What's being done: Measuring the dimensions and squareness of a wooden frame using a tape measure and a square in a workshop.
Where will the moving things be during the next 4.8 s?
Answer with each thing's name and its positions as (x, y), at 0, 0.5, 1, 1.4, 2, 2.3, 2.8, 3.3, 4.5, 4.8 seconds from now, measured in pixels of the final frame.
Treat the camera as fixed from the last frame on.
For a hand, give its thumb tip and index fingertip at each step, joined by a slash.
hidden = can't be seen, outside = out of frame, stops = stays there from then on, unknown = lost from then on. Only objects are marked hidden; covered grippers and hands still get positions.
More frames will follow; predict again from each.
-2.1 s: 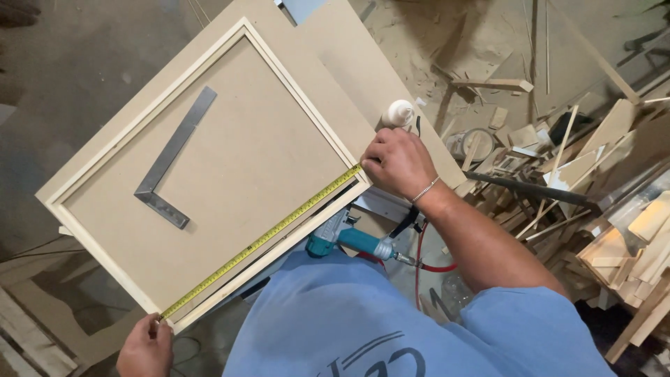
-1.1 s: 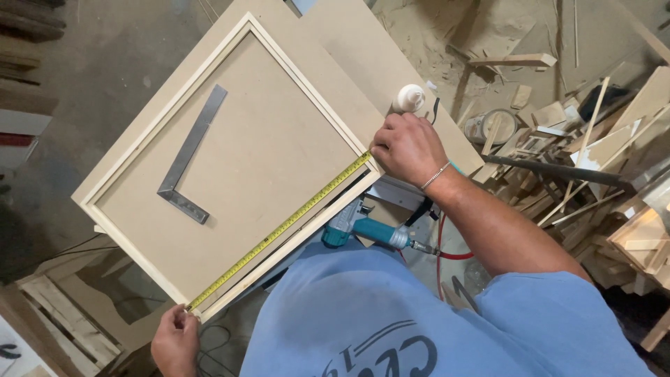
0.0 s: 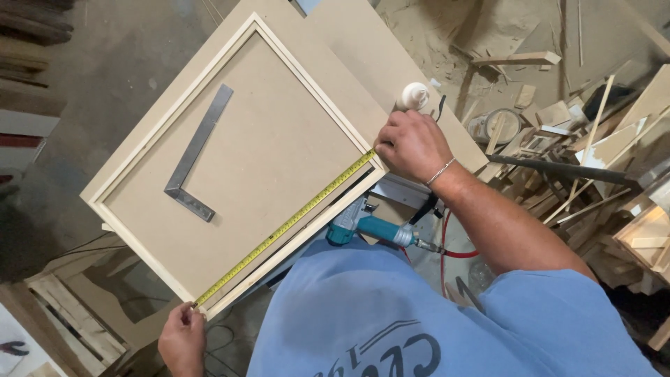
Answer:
yellow tape measure: (288, 225) (287, 227) (289, 224) (292, 226) (256, 245) (226, 257) (237, 244) (210, 260) (195, 263) (190, 265)
left hand: (195, 312)/(190, 306) (194, 315)/(191, 306) (198, 313)/(192, 306) (198, 313)/(192, 303) (110, 254)/(110, 241) (94, 210)/(95, 201) (109, 207)/(101, 195) (112, 184)/(115, 175) (112, 186)/(106, 184) (102, 192)/(100, 185)
right hand: (375, 146)/(378, 145) (376, 145)/(380, 143) (376, 144)/(381, 142) (384, 150)/(391, 147) (370, 256)/(374, 250) (328, 305)/(332, 310) (311, 321)/(313, 326) (290, 336)/(293, 338) (275, 347)/(282, 343) (272, 349)/(279, 344)

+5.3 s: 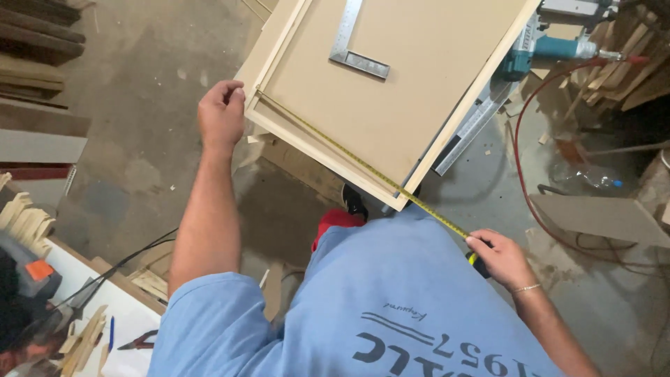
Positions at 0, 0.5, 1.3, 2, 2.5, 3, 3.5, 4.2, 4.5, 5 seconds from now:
yellow tape measure: (366, 168) (357, 181) (353, 175) (354, 172) (352, 173) (354, 173) (354, 173) (350, 173) (350, 170) (349, 167)
left hand: (238, 93)/(242, 85) (244, 112)/(243, 105) (247, 105)/(246, 104) (241, 105)/(247, 103) (241, 105)/(245, 102) (243, 105)/(246, 104) (244, 105)/(245, 105) (265, 119)/(241, 99) (262, 115)/(246, 100) (257, 111)/(249, 100)
right hand: (467, 243)/(465, 241) (466, 249)/(459, 249) (458, 245)/(456, 246) (461, 242)/(458, 246) (457, 244)/(456, 249) (458, 243)/(454, 251) (456, 242)/(455, 250) (447, 242)/(450, 241) (451, 238)/(451, 240) (453, 238)/(452, 242)

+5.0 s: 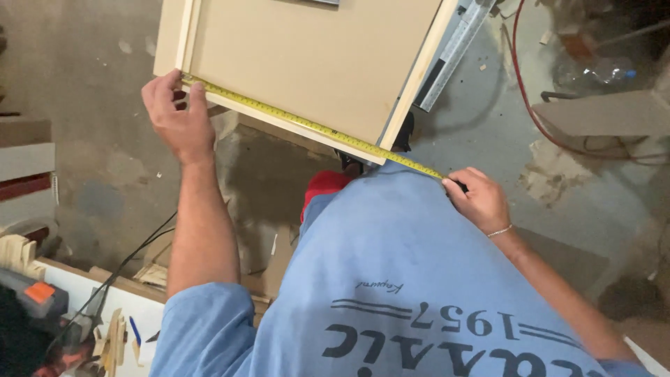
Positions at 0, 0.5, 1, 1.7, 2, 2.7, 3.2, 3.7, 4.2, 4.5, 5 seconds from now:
left hand: (194, 84)/(179, 72) (189, 83)/(176, 71) (198, 85)/(176, 73) (214, 89)/(175, 71) stops

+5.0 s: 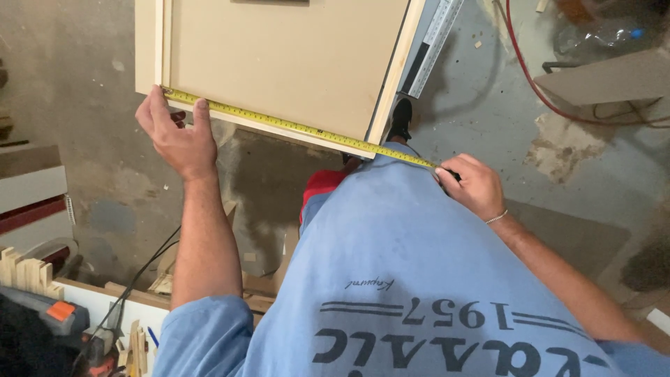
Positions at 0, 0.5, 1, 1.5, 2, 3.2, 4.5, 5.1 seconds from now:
yellow tape measure: (305, 129) (304, 129) (304, 128) (304, 128) (305, 127) (304, 128) (305, 130) outside
right hand: (437, 170)/(442, 170) (438, 170)/(442, 172) (438, 171)/(441, 172) (437, 170)/(441, 171) (437, 170)/(442, 170) (437, 170)/(441, 170) (437, 172)/(440, 172) (545, 35)/(544, 35)

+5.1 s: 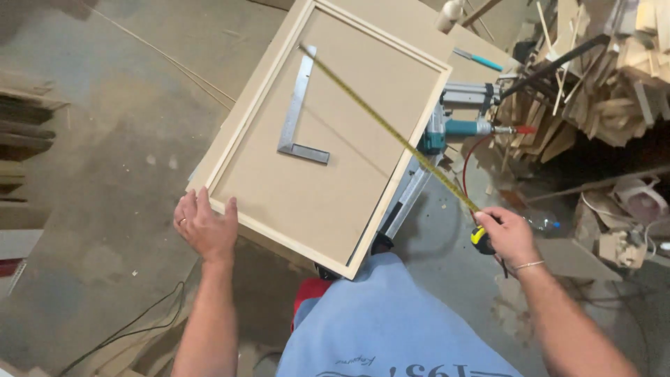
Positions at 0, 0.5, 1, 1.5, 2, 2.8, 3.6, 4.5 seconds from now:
yellow tape measure: (396, 134) (406, 70) (402, 68) (397, 61) (393, 61) (395, 58) (349, 162) (330, 294)
left hand: (234, 203)/(206, 189) (307, 132)/(276, 114) (326, 90)/(286, 78) (325, 97)/(290, 74) (325, 95)/(289, 74) (326, 87)/(287, 75) (259, 373)/outside outside
right hand: (477, 215)/(477, 215) (490, 123)/(489, 130) (491, 107)/(493, 117) (492, 101)/(490, 106) (494, 102)/(492, 104) (494, 108)/(492, 114) (390, 168)/(393, 177) (379, 298)/(388, 302)

